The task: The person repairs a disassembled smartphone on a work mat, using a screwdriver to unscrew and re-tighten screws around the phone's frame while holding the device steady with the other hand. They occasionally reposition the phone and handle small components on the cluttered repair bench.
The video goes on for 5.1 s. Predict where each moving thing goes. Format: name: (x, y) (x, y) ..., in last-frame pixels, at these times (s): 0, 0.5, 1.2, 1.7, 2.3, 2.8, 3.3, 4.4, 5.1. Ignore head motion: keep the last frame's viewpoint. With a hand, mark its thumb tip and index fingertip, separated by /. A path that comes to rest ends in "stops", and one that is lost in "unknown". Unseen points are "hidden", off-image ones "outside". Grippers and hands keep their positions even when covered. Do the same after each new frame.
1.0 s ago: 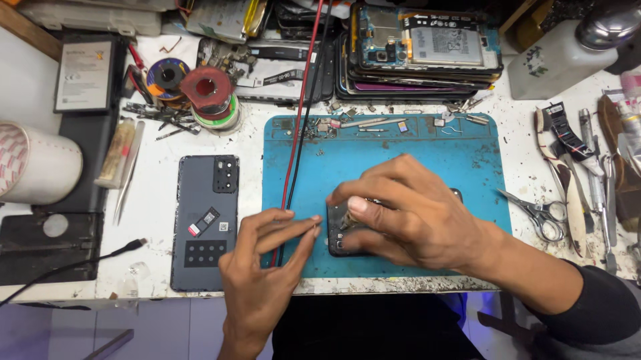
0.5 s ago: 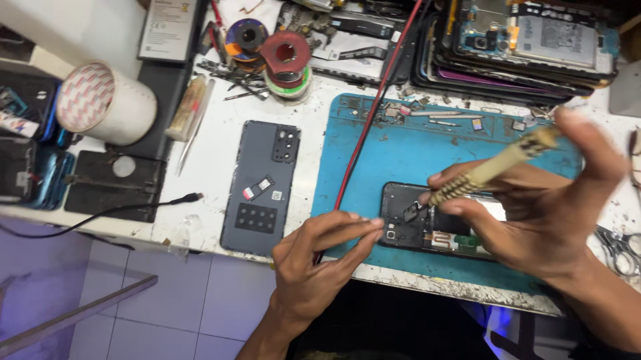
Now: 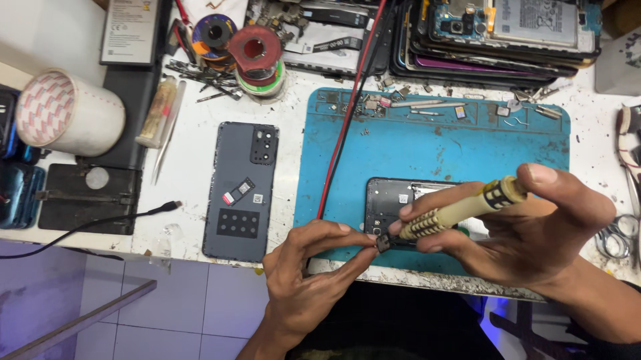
cream-handled screwdriver: (459, 211) (436, 248) (480, 243) (473, 252) (464, 255) (456, 265) (469, 245) (470, 234) (465, 244)
small black phone bracket: (383, 242) (376, 241) (412, 248) (417, 250) (416, 250) (416, 254) (417, 257) (412, 256) (411, 255)
left hand: (372, 251)/(340, 224) (368, 248)/(341, 221) (384, 274)/(373, 247) (379, 265)/(369, 251) (378, 264)/(368, 252) (376, 264)/(366, 252) (381, 274)/(372, 254) (401, 272)/(396, 262) (387, 269)/(401, 258)
right hand: (429, 235)/(498, 176) (502, 244)/(415, 239) (523, 230)/(452, 241) (456, 271)/(475, 229) (439, 273)/(492, 233) (434, 276)/(449, 248) (469, 257)/(493, 204) (464, 241)/(510, 190) (465, 257)/(487, 209)

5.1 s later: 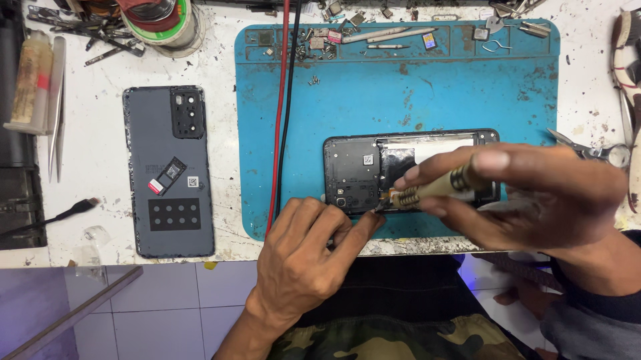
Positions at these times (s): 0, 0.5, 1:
cream-handled screwdriver: (437, 188) (414, 197) (423, 174)
left hand: (357, 225)/(371, 211) (367, 219)/(370, 203) (333, 185)/(327, 164)
right hand: (439, 202)/(460, 141) (400, 228)/(421, 172) (394, 210)/(432, 135)

